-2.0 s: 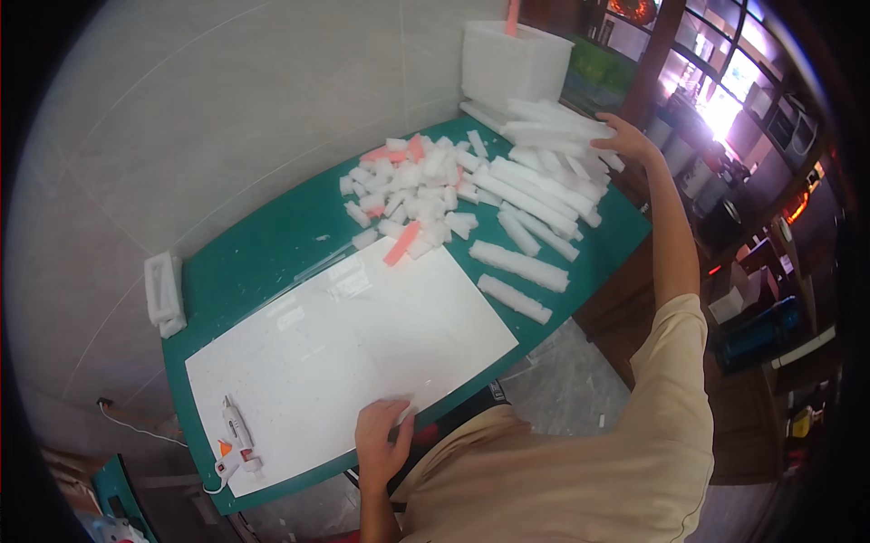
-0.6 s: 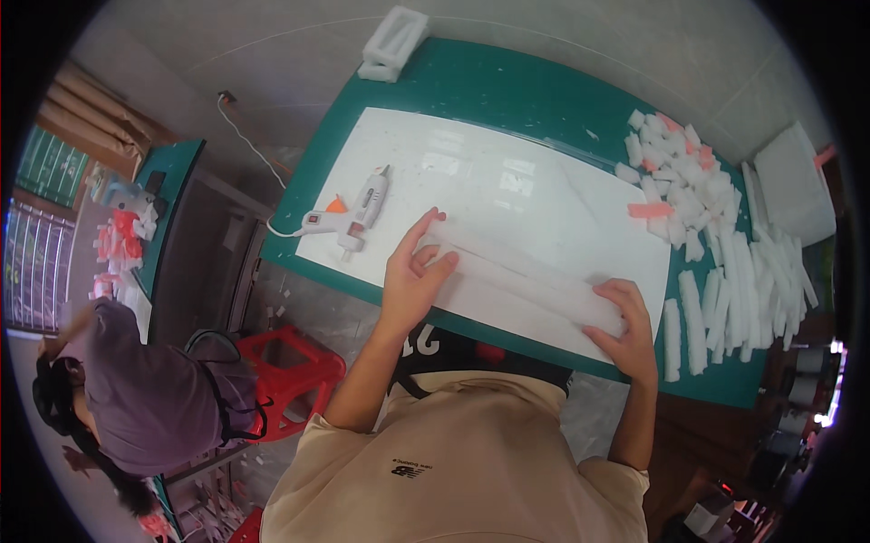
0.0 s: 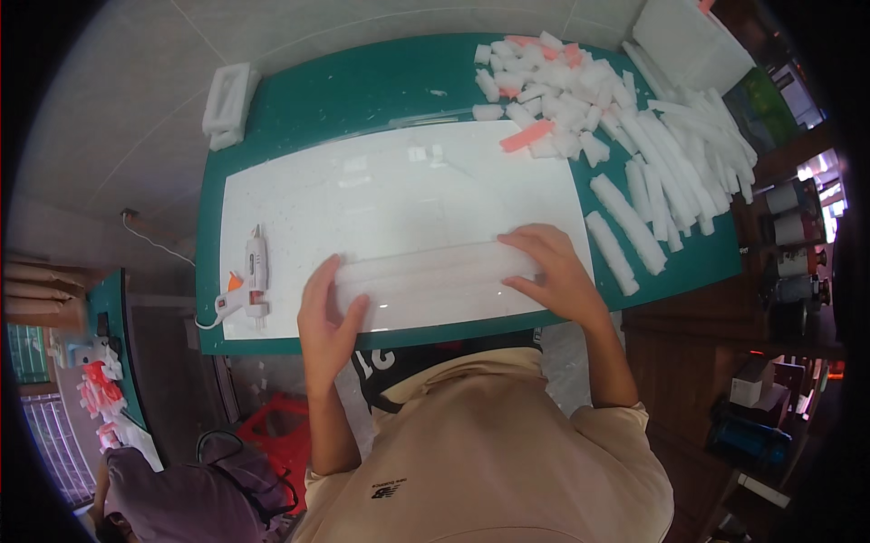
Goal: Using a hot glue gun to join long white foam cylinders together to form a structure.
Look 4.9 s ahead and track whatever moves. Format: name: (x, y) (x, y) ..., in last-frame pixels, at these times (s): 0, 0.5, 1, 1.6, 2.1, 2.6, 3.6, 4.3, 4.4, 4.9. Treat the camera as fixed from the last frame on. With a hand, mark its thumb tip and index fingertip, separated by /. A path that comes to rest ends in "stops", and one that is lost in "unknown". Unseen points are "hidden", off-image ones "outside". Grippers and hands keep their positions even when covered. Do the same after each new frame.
pair of long white foam strips: (432, 271) (450, 270) (466, 261) (434, 258) stops
black tumbler cup: (788, 318) (788, 318) (788, 318) (788, 318) (788, 318) (789, 318) (787, 309) (812, 280) (804, 264) (686, 391)
left hand: (358, 299)/(331, 260) (370, 307)/(347, 265) (370, 301)/(347, 264) (364, 298)/(347, 265) (358, 299)/(343, 268) (354, 295)/(340, 266) (357, 299)/(338, 267) (350, 294)/(332, 263) (351, 293)/(333, 262) (368, 294)/(351, 266)
right hand: (512, 282)/(508, 240) (516, 279)/(516, 235) (542, 270)/(548, 235) (605, 286)/(602, 273) (682, 300)/(684, 289) (783, 323)/(791, 339) (781, 294)/(782, 331) (797, 267)/(813, 283) (783, 259)/(806, 267) (603, 320)/(667, 239)

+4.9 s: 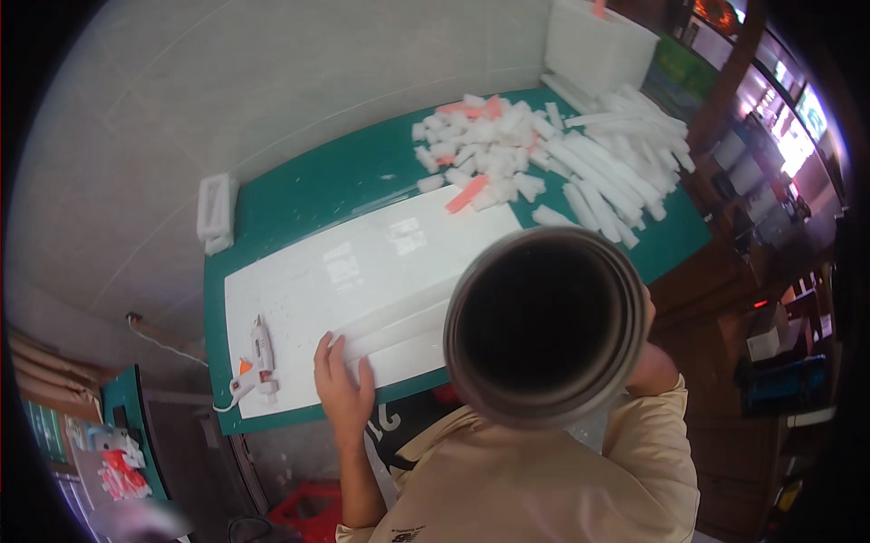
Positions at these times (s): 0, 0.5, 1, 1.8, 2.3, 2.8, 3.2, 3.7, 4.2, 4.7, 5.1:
pair of long white foam strips: (408, 316) (408, 316) (408, 316) (408, 316) (408, 316) (408, 316) (408, 316) (408, 316) (418, 311) (332, 228) (368, 216)
black tumbler cup: (545, 326) (457, 400) (465, 377) (476, 346) (484, 370) (574, 263) (610, 268) (640, 275) (613, 258) (620, 271) (631, 263)
right hand: (529, 319)/(554, 233) (540, 410)/(558, 296) unknown

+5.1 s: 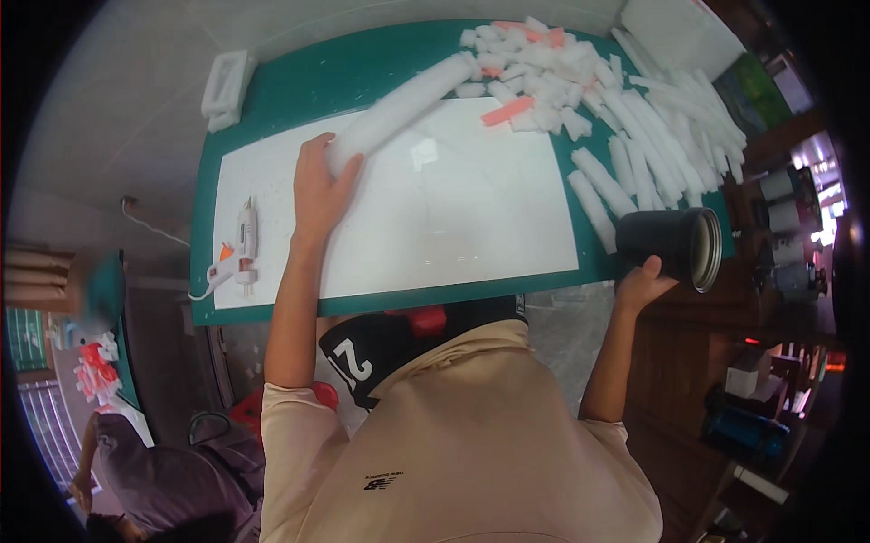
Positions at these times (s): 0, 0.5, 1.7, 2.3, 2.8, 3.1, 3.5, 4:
pair of long white foam strips: (401, 109) (369, 131) (354, 122) (351, 118) (347, 103) (325, 70) (312, 61) (377, 72)
black tumbler cup: (667, 247) (671, 228) (661, 237) (661, 238) (657, 236) (655, 235) (656, 234) (647, 234)
left hand: (359, 161)/(335, 139) (375, 173)/(355, 146) (366, 162)/(339, 137) (363, 172)/(339, 138) (359, 168)/(332, 141) (347, 154)/(315, 140) (343, 153)/(310, 138) (346, 167)/(324, 144)
right hand: (650, 254)/(676, 244) (655, 229)/(688, 233) (644, 245)/(668, 242) (642, 242)/(666, 242) (638, 240)/(669, 240) (637, 239)/(669, 238) (635, 239)/(669, 240) (623, 240)/(665, 238)

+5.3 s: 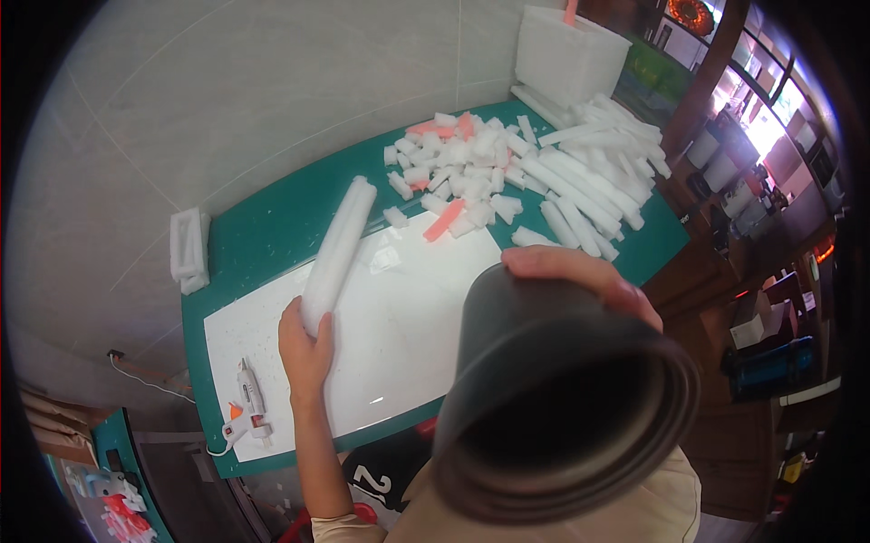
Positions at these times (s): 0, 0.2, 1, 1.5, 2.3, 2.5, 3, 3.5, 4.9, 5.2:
pair of long white foam strips: (337, 251) (348, 248) (349, 252) (353, 251) (355, 254) (351, 256) (355, 261) (351, 263) (328, 259) (329, 258)
black tumbler cup: (555, 387) (552, 432) (519, 469) (565, 518) (569, 532) (570, 456) (579, 273) (592, 272) (597, 298) (594, 298)
left hand: (326, 317)/(301, 298) (333, 313)/(308, 295) (333, 317)/(307, 296) (335, 315)/(310, 293) (336, 317)/(311, 295) (335, 317)/(310, 294) (349, 308)/(324, 289) (352, 306)/(327, 287) (330, 309)/(300, 297) (330, 310)/(298, 295)
right hand: (558, 296)/(542, 247) (558, 331)/(495, 242) (752, 518)/(601, 489) unknown

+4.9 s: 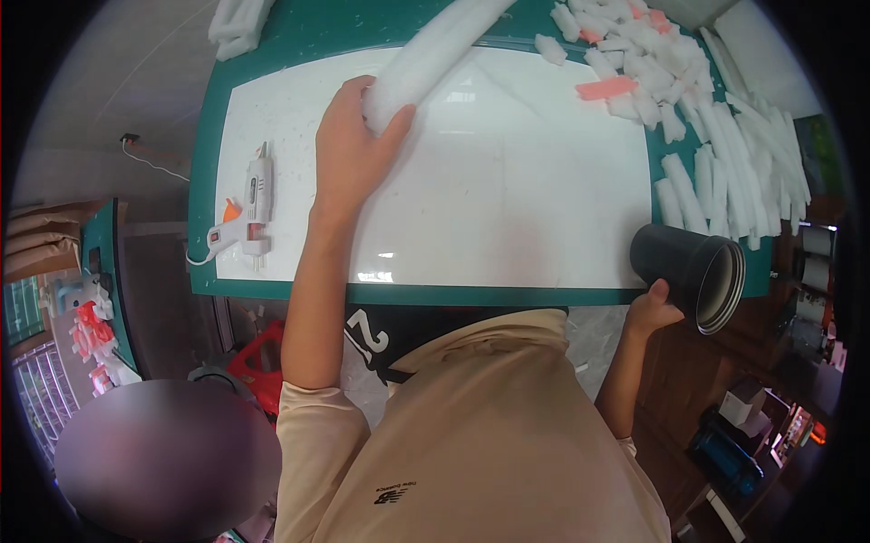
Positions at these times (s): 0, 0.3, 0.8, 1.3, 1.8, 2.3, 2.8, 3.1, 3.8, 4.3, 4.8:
black tumbler cup: (687, 274) (685, 272) (687, 267) (685, 268) (679, 264) stops
right hand: (650, 280)/(694, 275) (656, 280)/(685, 270) (657, 277)/(688, 267) (652, 274)/(688, 268) (647, 270)/(690, 262) stops

